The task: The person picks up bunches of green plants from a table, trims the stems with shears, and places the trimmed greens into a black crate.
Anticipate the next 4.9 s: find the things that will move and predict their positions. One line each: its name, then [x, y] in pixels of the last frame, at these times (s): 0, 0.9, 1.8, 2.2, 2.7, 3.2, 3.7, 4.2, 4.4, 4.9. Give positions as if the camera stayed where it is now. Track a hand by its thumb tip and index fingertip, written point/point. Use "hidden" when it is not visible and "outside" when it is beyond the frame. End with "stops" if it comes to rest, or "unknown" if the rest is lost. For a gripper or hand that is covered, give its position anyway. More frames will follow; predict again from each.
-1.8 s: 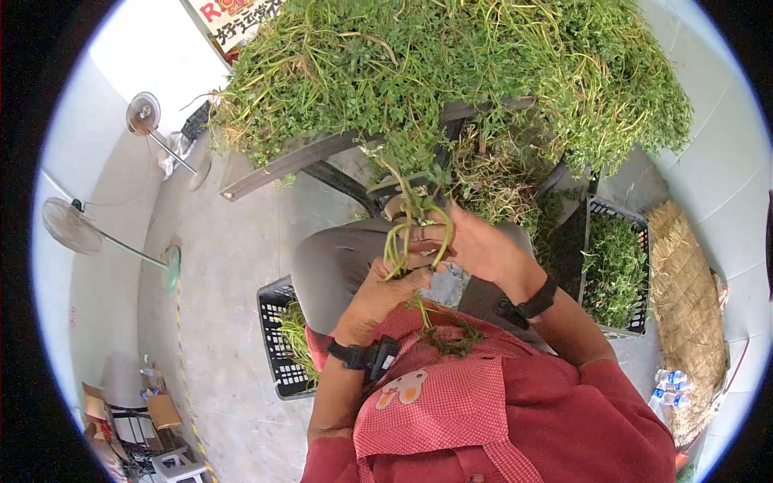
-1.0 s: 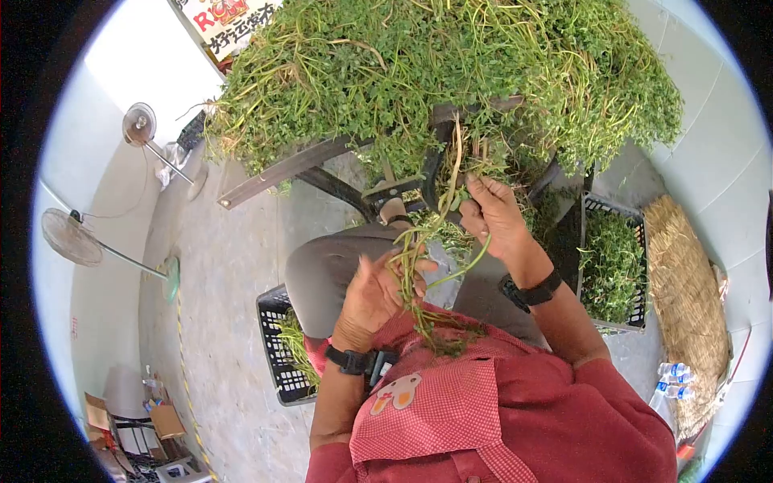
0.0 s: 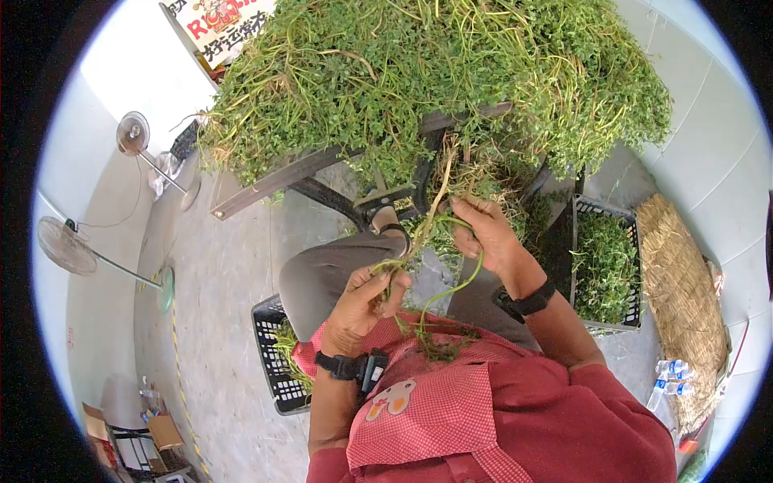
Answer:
bunch of green plant stems: [413, 251] [352, 241] [385, 254] [403, 257] [429, 271] [441, 260] [435, 266] [417, 273] [431, 269] [425, 268]
left hand: [384, 269]/[405, 278] [339, 265]/[356, 259] [382, 265]/[400, 263] [409, 269]/[425, 263] [401, 268]/[432, 277] [429, 274]/[433, 261] [427, 269]/[435, 271] [399, 257]/[397, 258] [429, 270]/[429, 261] [416, 266]/[425, 272]
right hand: [454, 201]/[447, 211] [482, 196]/[476, 209] [538, 203]/[539, 217] [537, 217]/[523, 212] [451, 201]/[443, 204] [445, 212]/[443, 217] [436, 226]/[433, 228] [435, 235]/[435, 235] [440, 229]/[437, 231] [435, 234]/[426, 220]

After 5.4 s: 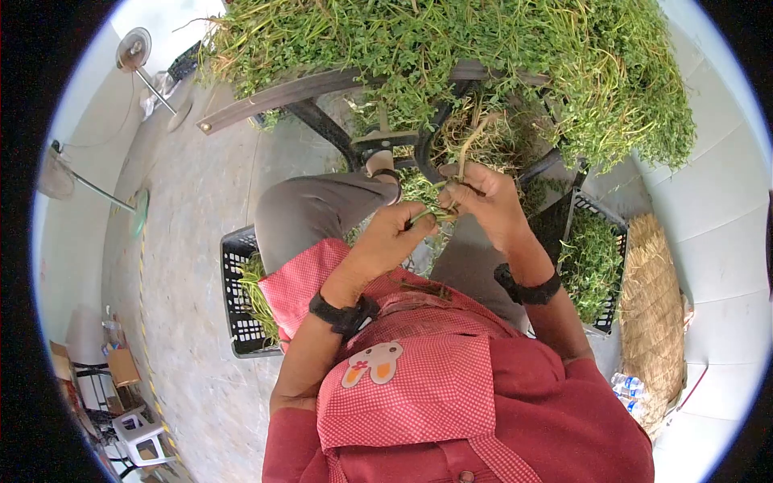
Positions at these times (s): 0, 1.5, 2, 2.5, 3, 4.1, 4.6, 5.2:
bunch of green plant stems: [437, 215] [390, 233] [369, 242] [349, 240] [359, 223] [373, 235] [377, 242] [366, 229]
small dark shears: hidden hidden hidden hidden [392, 231] [409, 241] [386, 219] [381, 224]
left hand: [434, 225]/[435, 233] [380, 197]/[385, 204] [323, 175]/[337, 184] [324, 182]/[342, 179] [330, 182]/[349, 192] [333, 184]/[344, 203] [354, 186]/[382, 202] [333, 185]/[365, 175]
right hand: [449, 186]/[443, 174] [403, 250]/[398, 224] [500, 182]/[487, 168] [548, 150]/[542, 141] [376, 237]/[376, 227] [398, 258]/[397, 262] [374, 230]/[372, 221] [464, 177]/[469, 168]

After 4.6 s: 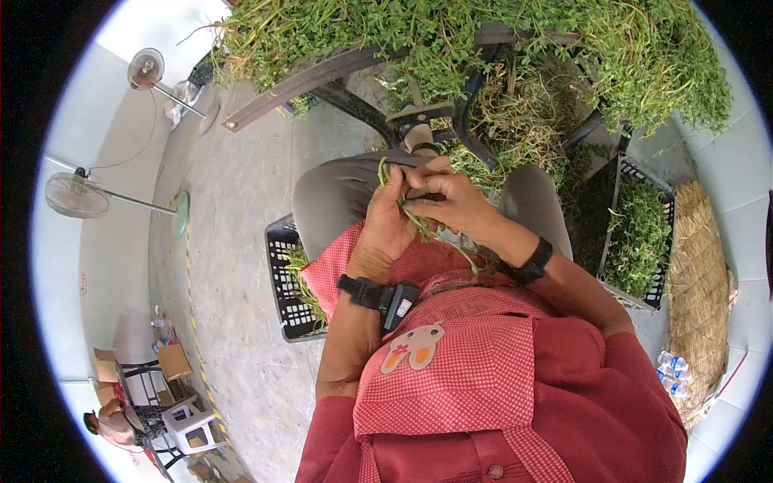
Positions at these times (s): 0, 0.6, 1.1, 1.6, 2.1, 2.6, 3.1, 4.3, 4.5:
bunch of green plant stems: [417, 220] [405, 208] [377, 193] [342, 225] [331, 222] [322, 219] [346, 225] [341, 229] [339, 229]
small dark shears: [425, 196] [420, 201] [415, 206] [435, 190] [383, 208] [386, 212] [433, 150] [395, 234] [393, 237]
left hand: [387, 165]/[419, 179] [366, 166]/[398, 152] [325, 153]/[351, 137] [265, 200]/[281, 199] [270, 200]/[288, 200] [272, 199]/[295, 206] [272, 201]/[291, 213] [266, 210]/[288, 222] [264, 210]/[287, 223]
right hand: [413, 208]/[411, 198] [504, 145]/[508, 136] [398, 220]/[407, 222] [424, 202]/[419, 194] [378, 216]/[382, 206] [374, 219]/[381, 212] [434, 142]/[423, 143] [387, 242]/[393, 229] [383, 246]/[394, 232]

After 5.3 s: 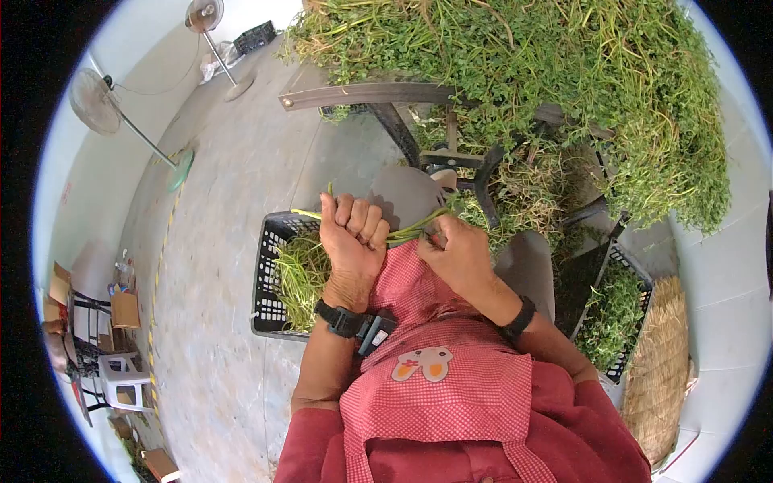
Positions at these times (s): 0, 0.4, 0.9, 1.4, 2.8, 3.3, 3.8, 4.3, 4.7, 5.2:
bunch of green plant stems: [396, 234] [389, 234] [390, 237] [388, 235] [387, 231] [383, 233] [384, 234] [377, 241] [379, 244] [363, 234]
small dark shears: [432, 237] [436, 239] [441, 242] [515, 211] [445, 228] [498, 212] [441, 247] [496, 215] [447, 231] [473, 203]
left hand: [326, 190]/[342, 225] [316, 194]/[329, 225] [310, 197]/[327, 227] [308, 196]/[325, 226] [303, 199]/[322, 229] [305, 195]/[324, 226] [304, 198]/[321, 226] [310, 186]/[317, 219] [309, 187]/[319, 222] [285, 195]/[299, 225]
right hand: [421, 241]/[437, 230] [544, 197]/[533, 196] [430, 247]/[442, 246] [515, 218]/[509, 211] [428, 231]/[433, 207] [490, 213]/[485, 224] [442, 257]/[443, 248] [498, 204]/[487, 208] [443, 240]/[436, 224] [473, 208]/[470, 211]

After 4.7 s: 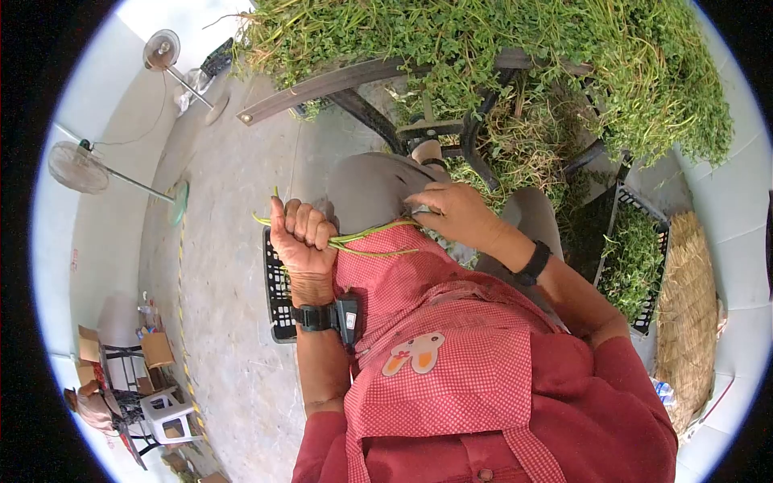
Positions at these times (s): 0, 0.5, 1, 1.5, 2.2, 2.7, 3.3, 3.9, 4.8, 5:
bunch of green plant stems: [353, 238] [339, 230] [334, 229] [339, 228] [342, 228] [345, 227] [339, 230] [336, 233] [336, 232] [329, 233]
small dark shears: [423, 209] [447, 173] [429, 206] [415, 192] [474, 180] [426, 183] [444, 170] [417, 194] [426, 199] [432, 207]
left hand: [271, 199]/[289, 230] [255, 211]/[273, 237] [248, 221]/[268, 247] [250, 221]/[271, 249] [250, 223]/[272, 252] [253, 222]/[274, 251] [252, 220]/[275, 249] [252, 224]/[276, 250] [246, 229]/[270, 253] [243, 232]/[266, 253]
right hand: [419, 219]/[410, 203] [447, 179]/[446, 182] [419, 214]/[416, 206] [395, 198]/[397, 182] [467, 181]/[466, 184] [423, 191]/[417, 175] [437, 180]/[446, 179] [402, 201]/[412, 197] [415, 204]/[418, 191] [424, 214]/[432, 212]

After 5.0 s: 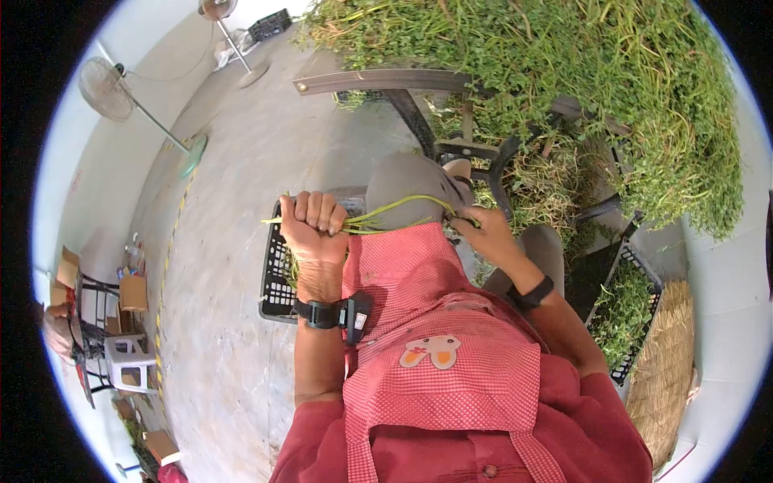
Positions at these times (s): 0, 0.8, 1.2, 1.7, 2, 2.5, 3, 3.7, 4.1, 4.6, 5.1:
bunch of green plant stems: [366, 219] [360, 217] [366, 216] [327, 209] [295, 218] [248, 244] [265, 250] hidden hidden hidden hidden
small dark shears: [465, 220] [471, 207] [475, 200] hidden hidden hidden hidden hidden outside hidden hidden
long leafy plant stem: hidden hidden hidden hidden hidden hidden hidden outside outside outside [564, 22]
left hand: [280, 194]/[300, 221] [276, 191]/[290, 222] [281, 189]/[292, 221] [245, 190]/[253, 221] [213, 208]/[225, 235] [181, 217]/[199, 242] [269, 230]/[253, 221] [459, 85]/[463, 80] [468, 120]/[470, 125] [463, 119]/[466, 127] [476, 120]/[479, 125]
right hand: [457, 225]/[463, 225] [539, 193]/[527, 200] [467, 202]/[466, 202] [602, 220]/[600, 218] [644, 292]/[654, 280] [587, 273]/[586, 276] [584, 280]/[579, 282] [590, 47]/[583, 52] outside outside [591, 42]/[597, 48]

